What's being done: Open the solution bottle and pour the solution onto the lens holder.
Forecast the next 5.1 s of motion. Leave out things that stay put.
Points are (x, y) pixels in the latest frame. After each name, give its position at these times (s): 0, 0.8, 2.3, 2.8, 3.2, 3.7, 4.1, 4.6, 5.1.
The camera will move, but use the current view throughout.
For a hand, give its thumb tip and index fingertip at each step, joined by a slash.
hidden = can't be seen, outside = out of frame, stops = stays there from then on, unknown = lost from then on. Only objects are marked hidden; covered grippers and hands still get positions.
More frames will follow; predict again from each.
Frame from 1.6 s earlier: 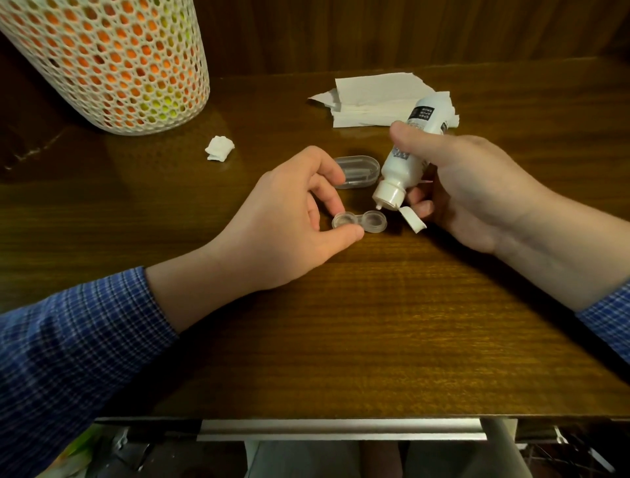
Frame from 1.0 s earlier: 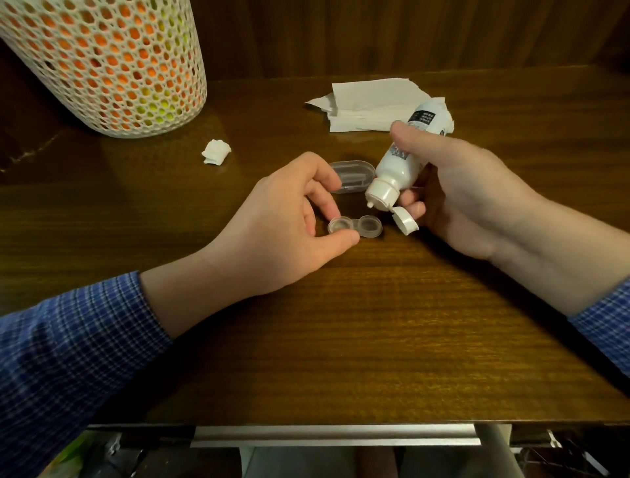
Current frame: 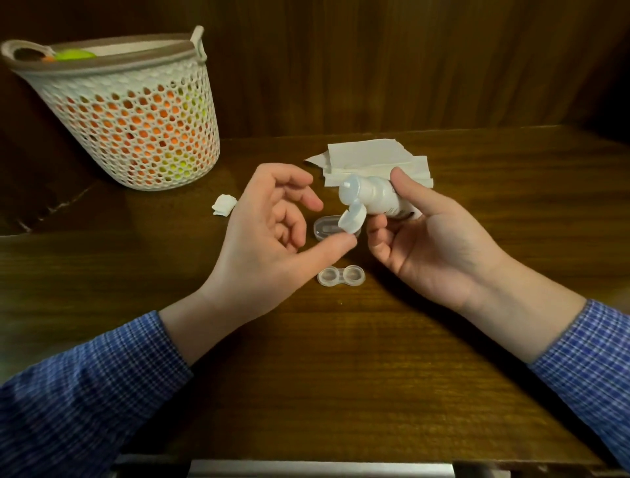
white solution bottle: (382, 197) (372, 207) (376, 190) (379, 192) (368, 202) (378, 190) (384, 194) (583, 165) outside
left hand: (350, 237)/(312, 178) (328, 289)/(325, 216) (362, 266)/(303, 162) (328, 171)/(282, 142) (304, 156)/(300, 152) (349, 209)/(337, 149) (361, 218)/(346, 159) outside outside
right hand: (386, 171)/(362, 185) (349, 194)/(346, 207) (368, 173)/(345, 181) (383, 172)/(363, 179) (370, 183)/(350, 189) (368, 198)/(375, 181) (375, 198)/(380, 183) (587, 182)/(605, 154) outside

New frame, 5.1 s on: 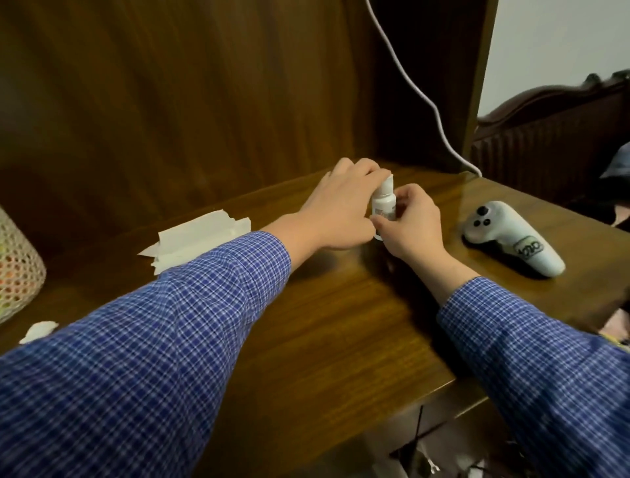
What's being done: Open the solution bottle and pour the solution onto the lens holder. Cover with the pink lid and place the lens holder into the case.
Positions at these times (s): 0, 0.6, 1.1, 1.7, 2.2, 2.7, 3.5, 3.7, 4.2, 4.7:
white solution bottle: (384, 204) (386, 202) (377, 220) (377, 220) hidden hidden hidden hidden hidden hidden
round pink lid: hidden (221, 304) (221, 304) (205, 313) (158, 326) (134, 350) (133, 367) stops
left hand: (366, 219)/(387, 173) (177, 210)/(175, 171) (112, 375)/(113, 345) (129, 384)/(129, 332) (136, 385)/(130, 332) (134, 385)/(130, 330) (136, 381)/(131, 333) stops
right hand: (371, 213)/(390, 195) (359, 223)/(370, 199) (214, 318)/(224, 279) (203, 325)/(195, 316) (161, 331)/(146, 324) (136, 363)/(145, 348) (135, 377)/(135, 367) (135, 379)/(135, 368) (132, 379)/(129, 370) (131, 386)/(132, 354)

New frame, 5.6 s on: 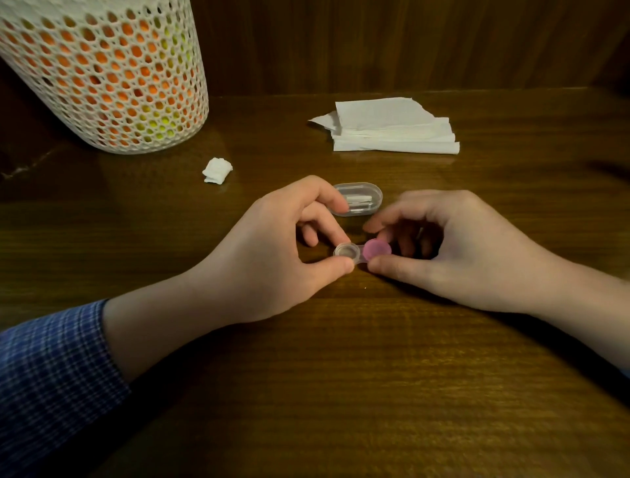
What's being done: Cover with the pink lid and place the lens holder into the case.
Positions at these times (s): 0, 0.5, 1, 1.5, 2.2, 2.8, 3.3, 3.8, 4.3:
round pink lid: (376, 250) (377, 251) (375, 250) (376, 250) (377, 251) (375, 249) (371, 239) (346, 235) (342, 243)
left hand: (359, 265)/(355, 209) (359, 265)/(354, 209) (358, 266)/(352, 209) (358, 266)/(354, 211) (357, 264)/(353, 211) (360, 265)/(357, 195) (322, 255)/(341, 186) (354, 257)/(347, 191) (354, 257)/(349, 194)
right hand: (371, 264)/(357, 235) (368, 264)/(351, 241) (368, 263)/(358, 253) (365, 267)/(366, 254) (367, 265)/(357, 256) (361, 259)/(361, 251) (380, 253)/(363, 212) (359, 282)/(345, 204) (378, 247)/(362, 192)

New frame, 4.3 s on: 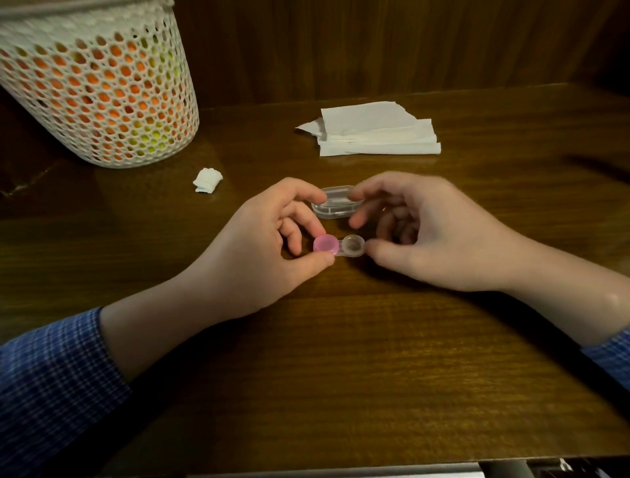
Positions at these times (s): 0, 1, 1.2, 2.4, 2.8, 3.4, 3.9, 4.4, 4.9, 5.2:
round pink lid: hidden (405, 219) (390, 222) (356, 248) stops
left hand: (337, 258)/(331, 197) (334, 260)/(341, 249) stops
right hand: (359, 247)/(343, 195) (391, 226)/(381, 212) (390, 230)/(368, 218) (358, 259)/(343, 248) (350, 263)/(343, 247) (359, 257)/(341, 250) (356, 264)/(345, 253) stops

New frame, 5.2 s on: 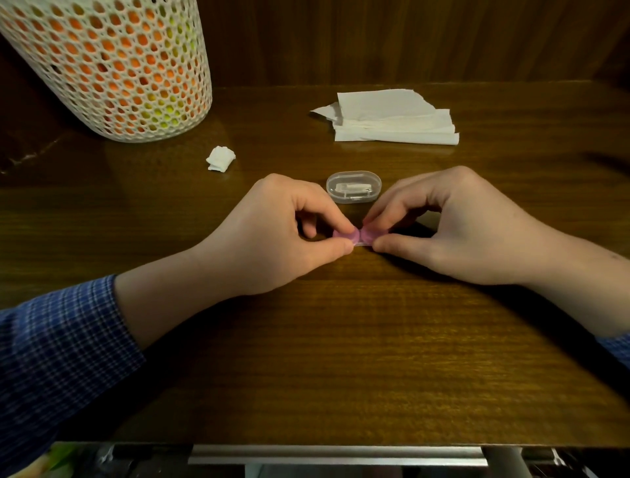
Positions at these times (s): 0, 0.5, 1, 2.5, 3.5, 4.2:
round pink lid: (372, 235) (368, 233) (370, 237) (364, 244) (377, 249) (377, 249)
clear hinged plastic case: (353, 186) (353, 186) (353, 186) (353, 186) (339, 179) (342, 190)
left hand: (350, 245)/(358, 234) (350, 243)/(360, 232) (351, 243)/(361, 232) (352, 245)/(362, 236) (331, 188)/(334, 159) (327, 201)/(338, 167)
right hand: (375, 245)/(361, 239) (360, 245)/(367, 243) (371, 252)/(366, 248) (362, 255)/(365, 251) (346, 184)/(336, 170) (353, 162)/(340, 155)

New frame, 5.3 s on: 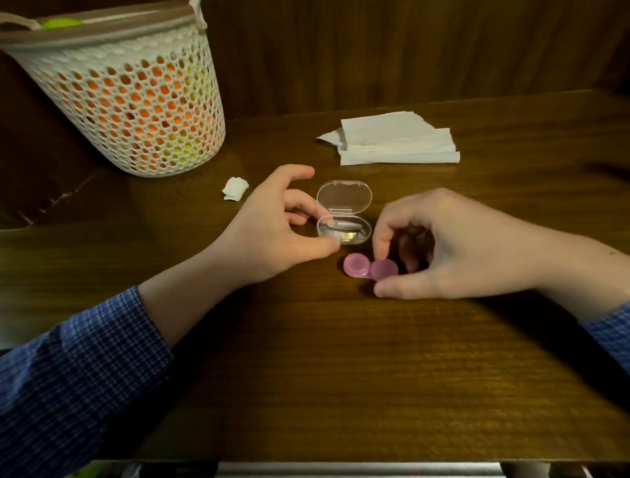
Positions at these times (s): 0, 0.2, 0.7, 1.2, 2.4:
clear two-well lens holder: (370, 271) (370, 270) (358, 240) (353, 240) (355, 235)
round pink lid: (356, 264) (356, 263) (345, 237) (341, 236) (345, 233)
round pink lid: (384, 270) (384, 269) (370, 237) (363, 238) (365, 232)
left hand: (339, 245)/(316, 168) (338, 250)/(323, 176) (343, 249)/(331, 183) (346, 252)/(335, 188) (336, 231)/(348, 224)
right hand: (375, 291)/(378, 269) (378, 283)/(377, 272) (369, 245)/(355, 238) (366, 242)/(354, 239) (368, 233)/(359, 228)

